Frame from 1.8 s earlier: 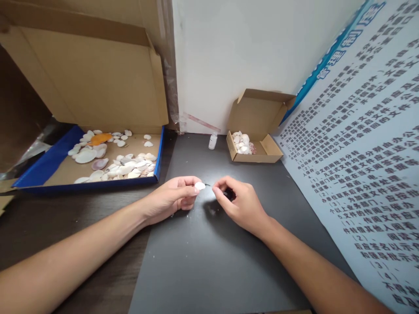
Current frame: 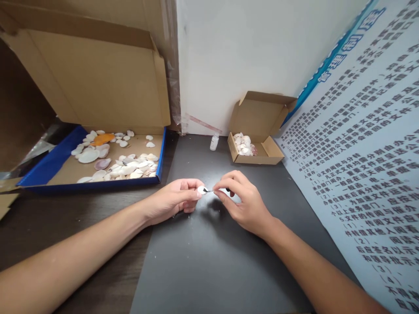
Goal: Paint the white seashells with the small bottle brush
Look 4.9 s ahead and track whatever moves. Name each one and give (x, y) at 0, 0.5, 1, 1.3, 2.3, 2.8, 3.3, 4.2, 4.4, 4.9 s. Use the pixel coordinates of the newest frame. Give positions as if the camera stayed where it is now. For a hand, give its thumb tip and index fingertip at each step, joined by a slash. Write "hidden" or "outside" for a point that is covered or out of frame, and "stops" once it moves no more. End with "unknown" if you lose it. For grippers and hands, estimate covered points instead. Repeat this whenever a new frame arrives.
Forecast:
right hand: (219, 190)/(214, 191) (218, 192)/(215, 193) (218, 193)/(216, 197) (216, 195)/(214, 198) (216, 193)/(213, 196) (216, 192)/(214, 198) (216, 193)/(214, 198) (218, 191)/(218, 196) (218, 192)/(217, 197) (217, 194)/(222, 197)

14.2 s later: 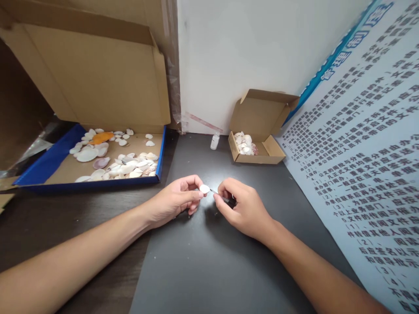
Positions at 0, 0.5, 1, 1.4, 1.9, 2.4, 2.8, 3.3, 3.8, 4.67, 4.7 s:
left hand: (209, 195)/(201, 191) (210, 195)/(202, 191) (210, 196)/(202, 192) (209, 196)/(201, 192) (209, 196)/(202, 192) (209, 196)/(201, 191) (209, 195)/(204, 193) (210, 194)/(205, 194) (211, 193)/(205, 196) (211, 194)/(204, 199) (211, 194)/(204, 199)

